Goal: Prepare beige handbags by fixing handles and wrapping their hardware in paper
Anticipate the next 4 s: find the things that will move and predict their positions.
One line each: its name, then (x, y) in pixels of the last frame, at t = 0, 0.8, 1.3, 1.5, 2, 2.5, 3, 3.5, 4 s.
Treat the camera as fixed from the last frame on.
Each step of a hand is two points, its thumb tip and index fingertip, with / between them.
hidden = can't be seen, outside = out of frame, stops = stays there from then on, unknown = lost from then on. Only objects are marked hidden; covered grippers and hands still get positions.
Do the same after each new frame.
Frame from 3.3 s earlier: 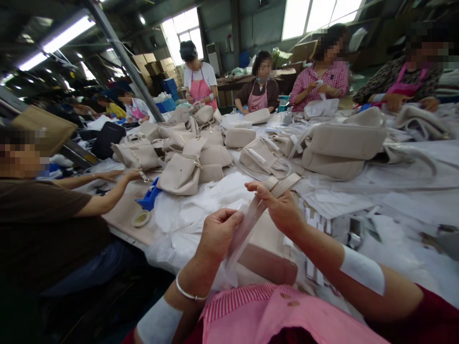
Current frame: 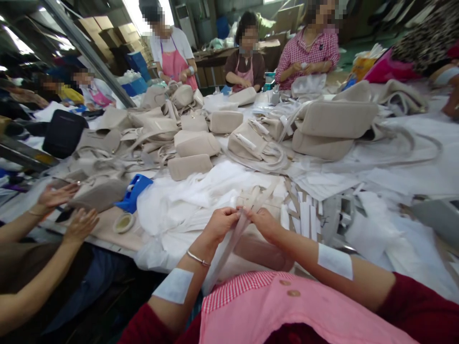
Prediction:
beige handbag with long straps: (262, 239) (264, 225) (267, 222) (265, 223) stops
translucent white strap sleeve: (221, 256) (236, 226) (242, 221) stops
left hand: (244, 214)/(242, 217) (256, 194)/(251, 196) (259, 193)/(254, 195) (259, 195)/(254, 196) (260, 192)/(255, 194) (260, 191)/(256, 193) (260, 192)/(255, 193) (258, 191)/(256, 191) (257, 188)/(258, 188)
right hand: (247, 204)/(240, 208) (263, 185)/(261, 187) (262, 180)/(260, 181) (258, 187)/(257, 190) (260, 192)/(262, 194) (262, 194)/(263, 197) (259, 187)/(256, 187) (265, 188)/(265, 191) (261, 198)/(259, 195)

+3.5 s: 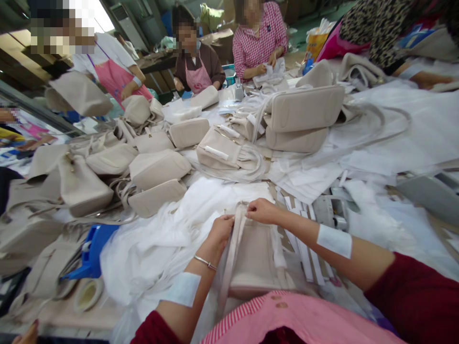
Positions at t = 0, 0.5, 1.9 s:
right hand: (247, 213)/(248, 216) (245, 225)/(243, 221) (251, 215)/(249, 214)

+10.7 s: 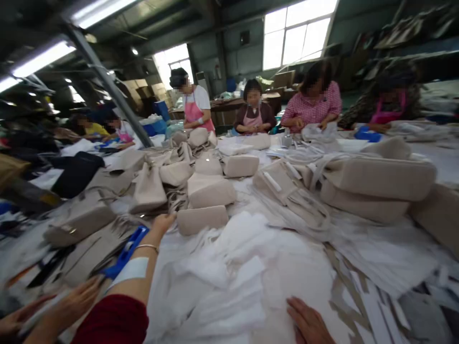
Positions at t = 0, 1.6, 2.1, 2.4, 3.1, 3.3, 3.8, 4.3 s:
beige handbag with gold zippers: (211, 190) (287, 325) outside outside outside outside outside (285, 335)
left hand: (176, 213)/(173, 218) outside outside/(256, 338) outside outside outside outside (336, 331)/outside
right hand: (301, 327)/(288, 311) (331, 328)/(324, 308) outside outside outside outside outside outside/(325, 342)

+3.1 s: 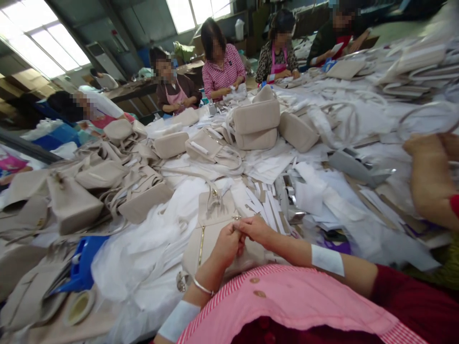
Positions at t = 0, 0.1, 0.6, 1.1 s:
left hand: (244, 224)/(243, 234) (246, 224)/(247, 235) (235, 217)/(241, 225) (220, 211)/(225, 218)
right hand: (236, 223)/(240, 234) (234, 224)/(241, 231) (232, 212)/(238, 222) (223, 218)/(220, 221)

